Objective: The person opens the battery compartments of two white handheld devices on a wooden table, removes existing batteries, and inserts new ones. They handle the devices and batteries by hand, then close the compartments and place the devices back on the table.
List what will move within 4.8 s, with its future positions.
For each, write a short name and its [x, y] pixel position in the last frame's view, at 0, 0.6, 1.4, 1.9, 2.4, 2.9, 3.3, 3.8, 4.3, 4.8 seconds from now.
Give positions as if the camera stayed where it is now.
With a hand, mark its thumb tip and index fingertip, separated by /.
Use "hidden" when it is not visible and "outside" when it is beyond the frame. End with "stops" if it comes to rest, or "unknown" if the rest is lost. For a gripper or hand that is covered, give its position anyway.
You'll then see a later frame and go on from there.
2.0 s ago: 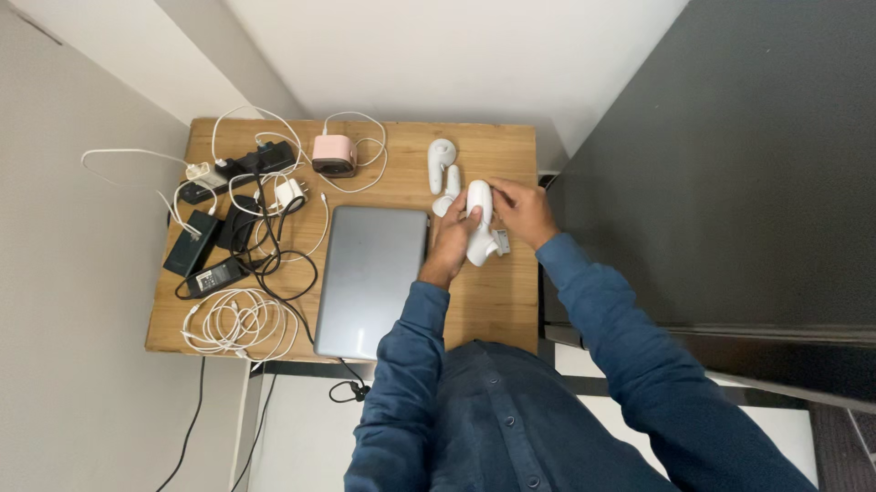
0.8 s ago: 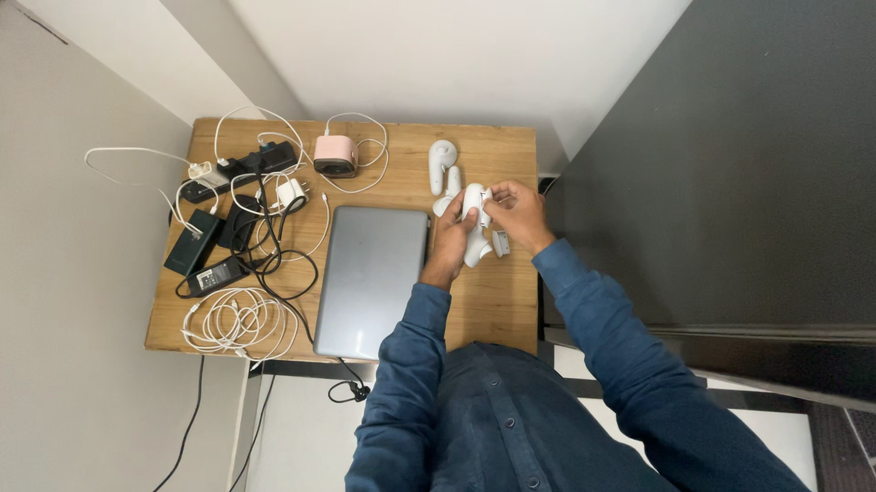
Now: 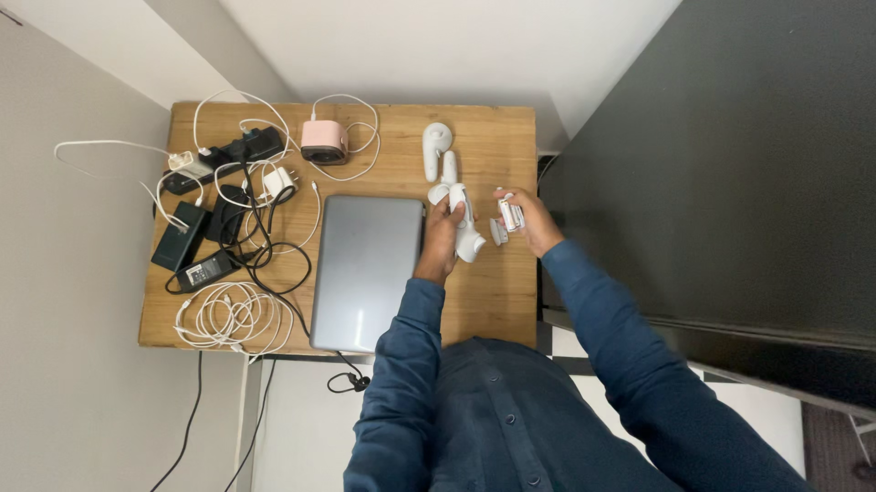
white handheld controller: [464, 224] [473, 227] [481, 251] [494, 247] [512, 210] [518, 189] [514, 179] [509, 172] [486, 173] [482, 191]
white handheld controller: hidden hidden [456, 239] [460, 233] [480, 168] [479, 160] [484, 162] [491, 157] stops
white battery holder: [511, 215] [494, 213] [499, 234] [516, 232] [537, 199] [543, 179] [540, 168] [536, 163] [518, 183] [511, 179]
left hand: [462, 204]/[463, 192] [466, 203]/[472, 198] [456, 254]/[448, 233] [466, 248]/[453, 230] [490, 184]/[474, 178] [486, 175]/[473, 169] [490, 177]/[472, 163] [496, 162]/[490, 160] [489, 173]/[468, 167] [489, 180]/[469, 170]
right hand: [512, 195]/[495, 194] [471, 216]/[478, 225] [477, 240]/[493, 244] [493, 237]/[509, 243] [514, 196]/[523, 208] [521, 174]/[527, 185] [518, 163]/[523, 173] [513, 157]/[515, 167] [494, 181]/[508, 197] [489, 193]/[483, 159]

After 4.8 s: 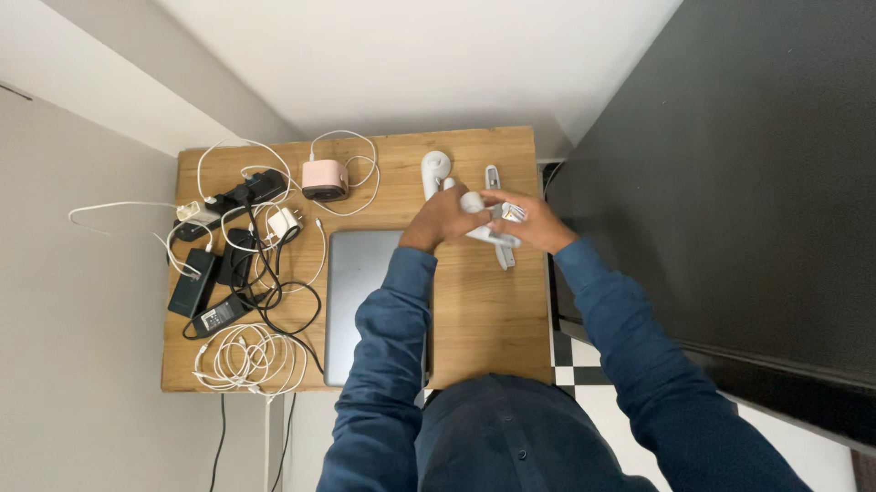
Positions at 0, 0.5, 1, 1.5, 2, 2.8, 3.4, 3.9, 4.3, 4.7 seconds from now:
white handheld controller: [483, 223] [496, 216] [491, 186] [475, 152] [479, 154] [483, 151] [470, 163] stops
white battery holder: [513, 212] [515, 200] [520, 183] [526, 194] [517, 188] [533, 194] [531, 221] [524, 222] [521, 233] [526, 246]
pair of white batteries: [507, 207] [507, 207] [507, 207] [507, 207] [507, 207] [507, 207] [513, 209] [510, 209] [512, 223] [520, 237]
left hand: [489, 217]/[469, 202] [502, 186]/[491, 175] [496, 183]/[481, 163] [485, 159]/[466, 132] [487, 163]/[473, 139] [490, 169]/[468, 140] [474, 198]/[465, 181] [473, 217]/[460, 191] [485, 251]/[478, 229] [483, 269]/[482, 259]
right hand: [490, 228]/[482, 192] [492, 208]/[490, 182] [499, 187]/[499, 174] [510, 192]/[515, 186] [501, 186]/[504, 183] [518, 184]/[519, 181] [510, 216]/[521, 213] [502, 221]/[519, 217] [510, 234]/[520, 226] [516, 249]/[525, 246]

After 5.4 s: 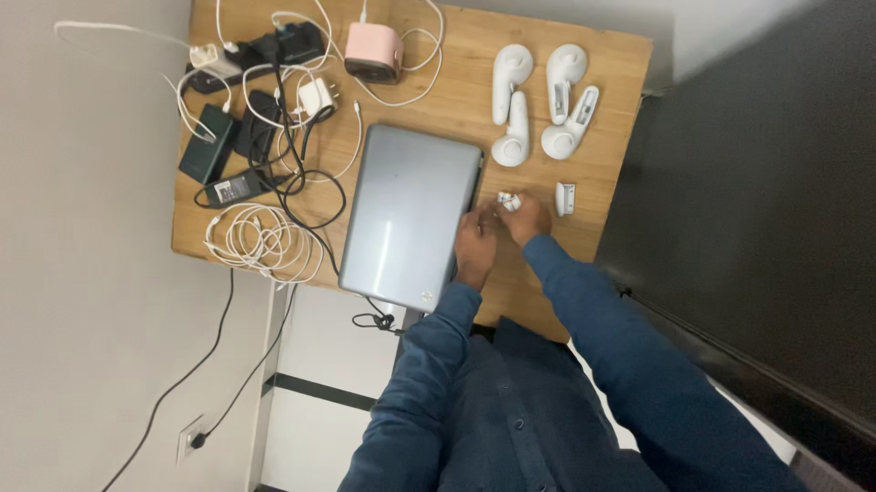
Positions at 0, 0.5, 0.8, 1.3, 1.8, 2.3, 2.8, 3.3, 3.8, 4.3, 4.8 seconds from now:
white battery holder: [512, 204] [507, 204] [511, 207] [528, 206] [525, 201] [509, 186] [508, 179] [511, 179] [498, 177] [478, 180] [472, 178]
pair of white batteries: [504, 198] [479, 203] [494, 220] stops
left hand: [486, 218]/[484, 207] [476, 221]/[473, 206] [477, 224]/[474, 210] [515, 213]/[516, 200] [513, 202]/[526, 192] [496, 168]/[507, 171] [491, 162]/[512, 159] [497, 154]/[509, 157] [480, 149]/[493, 152] [464, 161]/[482, 151] [438, 170]/[458, 149]
right hand: [495, 206]/[509, 209] [488, 203]/[504, 205] [489, 208]/[503, 203] [538, 196]/[522, 185] [525, 226]/[519, 189] [504, 213]/[503, 173] [502, 209]/[502, 165] [503, 208]/[502, 161] [490, 213]/[484, 165] [471, 218]/[460, 171] [471, 192]/[471, 147]

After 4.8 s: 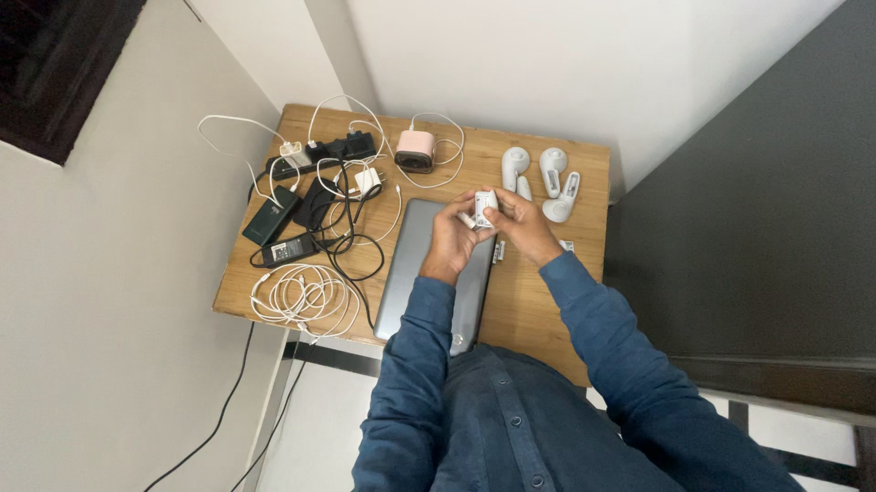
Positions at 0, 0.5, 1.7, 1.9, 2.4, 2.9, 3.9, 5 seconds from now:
left hand: [464, 202]/[476, 192] [477, 204]/[481, 197] [484, 202]/[482, 201] [482, 202]/[479, 201] [477, 205]/[472, 197] [473, 204]/[470, 204] [465, 192]/[467, 181] [462, 188]/[474, 190]

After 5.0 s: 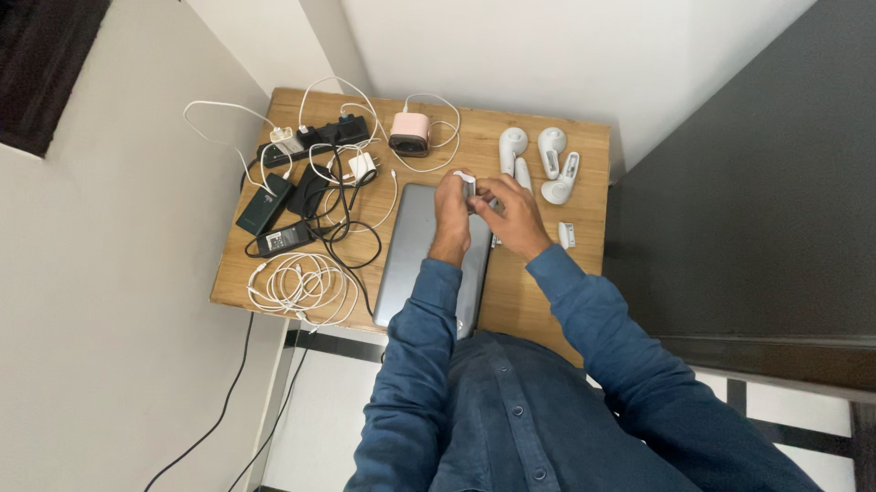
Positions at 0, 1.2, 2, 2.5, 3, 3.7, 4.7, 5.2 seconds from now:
left hand: [457, 175]/[469, 177] [462, 191]/[469, 182] [472, 193]/[464, 177] [475, 179]/[473, 177] [470, 191]/[462, 176] [475, 183]/[475, 179] [455, 198]/[456, 183] [450, 188]/[451, 179]
right hand: [474, 203]/[478, 187] [476, 189]/[472, 177] [484, 188]/[487, 184] [490, 186]/[492, 182] [488, 193]/[489, 187] [489, 183]/[484, 172] [472, 208]/[470, 193] [467, 208]/[458, 190]

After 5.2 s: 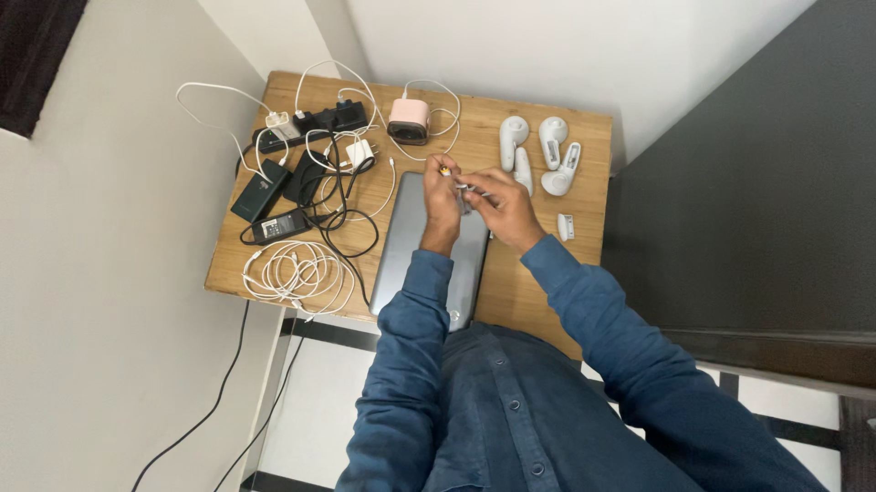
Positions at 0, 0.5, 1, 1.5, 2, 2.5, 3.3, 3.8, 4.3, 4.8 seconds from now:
white battery holder: [461, 189] [471, 189] [471, 195] [492, 196] [518, 209] [552, 220] [571, 222] [565, 230] [566, 231] [566, 223]
pair of white batteries: [464, 205] hidden hidden hidden [502, 224] [501, 240] [513, 247] [516, 252] [511, 253] [510, 255]
left hand: [451, 175]/[452, 166] [460, 182]/[469, 178] [455, 186]/[476, 174] [478, 184]/[494, 182] [499, 202]/[510, 192] [503, 222]/[503, 215] [519, 230]/[520, 225] [522, 235]/[524, 229] [514, 236]/[513, 230] [512, 238]/[511, 232]
right hand: [468, 196]/[460, 177] [475, 180]/[476, 166] [477, 191]/[476, 173] [497, 189]/[499, 179] [523, 201]/[522, 186] [555, 213]/[560, 203] [575, 216]/[577, 210] [568, 223]/[569, 214] [568, 226]/[574, 214] [572, 232]/[565, 221]

